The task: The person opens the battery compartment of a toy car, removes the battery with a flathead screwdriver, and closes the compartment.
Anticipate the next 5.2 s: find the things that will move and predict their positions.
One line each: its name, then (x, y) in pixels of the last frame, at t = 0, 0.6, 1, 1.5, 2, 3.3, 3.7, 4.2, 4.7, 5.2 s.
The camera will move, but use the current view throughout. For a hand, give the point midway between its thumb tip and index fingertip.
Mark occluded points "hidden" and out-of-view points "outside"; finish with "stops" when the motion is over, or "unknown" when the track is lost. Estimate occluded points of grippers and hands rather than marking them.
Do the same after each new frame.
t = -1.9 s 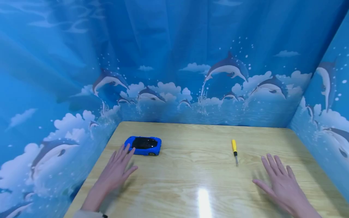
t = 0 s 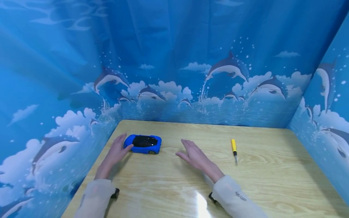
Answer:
blue toy car: (143, 144) (144, 144) (146, 144) (151, 144) (157, 144) (175, 145) (183, 146) (188, 146) (195, 147) (199, 148)
left hand: (128, 139) (129, 141) (132, 141) (137, 142) (145, 142) (162, 144) (170, 145) (175, 145) (181, 146) (185, 146)
right hand: (179, 146) (171, 145) (168, 145) (168, 145) (171, 145) (188, 149) (198, 147) (204, 147) (210, 148) (214, 149)

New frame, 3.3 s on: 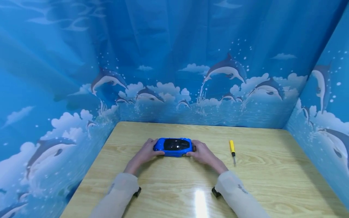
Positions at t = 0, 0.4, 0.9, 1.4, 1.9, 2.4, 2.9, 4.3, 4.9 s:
blue toy car: (173, 147) (182, 147) (187, 148) (193, 148) (198, 149) (200, 150) (200, 152) (202, 162) (201, 166)
left hand: (160, 145) (168, 146) (174, 147) (180, 147) (184, 148) (186, 148) (186, 149) (186, 161) (185, 164)
right hand: (187, 150) (197, 148) (203, 149) (209, 149) (213, 150) (215, 150) (215, 153) (218, 164) (218, 168)

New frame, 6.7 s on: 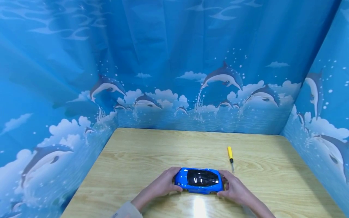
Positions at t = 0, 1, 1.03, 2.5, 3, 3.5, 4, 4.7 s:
blue toy car: (200, 180) (198, 176) (198, 175) (201, 162) (202, 160) (202, 160) (201, 158) (202, 157)
left hand: (181, 179) (181, 173) (181, 173) (182, 155) (182, 153) stops
right hand: (217, 183) (216, 179) (216, 179) (221, 162) (221, 159) (221, 160) (221, 157) (221, 160)

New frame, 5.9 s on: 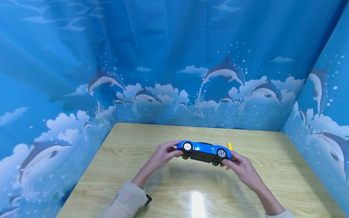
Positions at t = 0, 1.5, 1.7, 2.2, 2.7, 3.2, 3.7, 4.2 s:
right hand: (222, 157) (222, 157) (222, 156) (225, 149) (225, 150) (224, 151) (223, 153) (224, 155)

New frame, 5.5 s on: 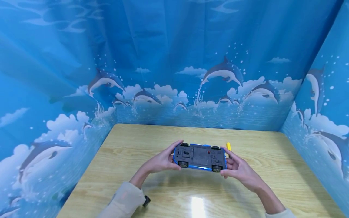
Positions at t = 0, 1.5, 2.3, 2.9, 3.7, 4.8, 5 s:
blue toy car: (200, 157) (199, 159) (200, 160) (200, 161) (199, 165) (198, 169) (199, 169)
left hand: (182, 154) (183, 158) (184, 159) (185, 160) (186, 160) (188, 164) (188, 165)
right hand: (222, 159) (221, 159) (216, 150) (201, 152) (194, 156) (197, 161) (197, 162)

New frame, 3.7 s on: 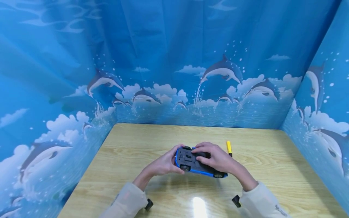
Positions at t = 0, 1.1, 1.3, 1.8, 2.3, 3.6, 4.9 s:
blue toy car: (198, 163) (198, 167) (198, 168) (199, 169) (196, 168) (194, 162) (190, 158)
black battery cover: (201, 162) (202, 159) (203, 159) (203, 160) (204, 161) (206, 161) (213, 135)
left hand: (186, 159) (187, 163) (188, 163) (188, 164) (188, 163) (185, 161) (174, 156)
right hand: (193, 155) (196, 160) (197, 161) (197, 163) (197, 165) (200, 161) (212, 136)

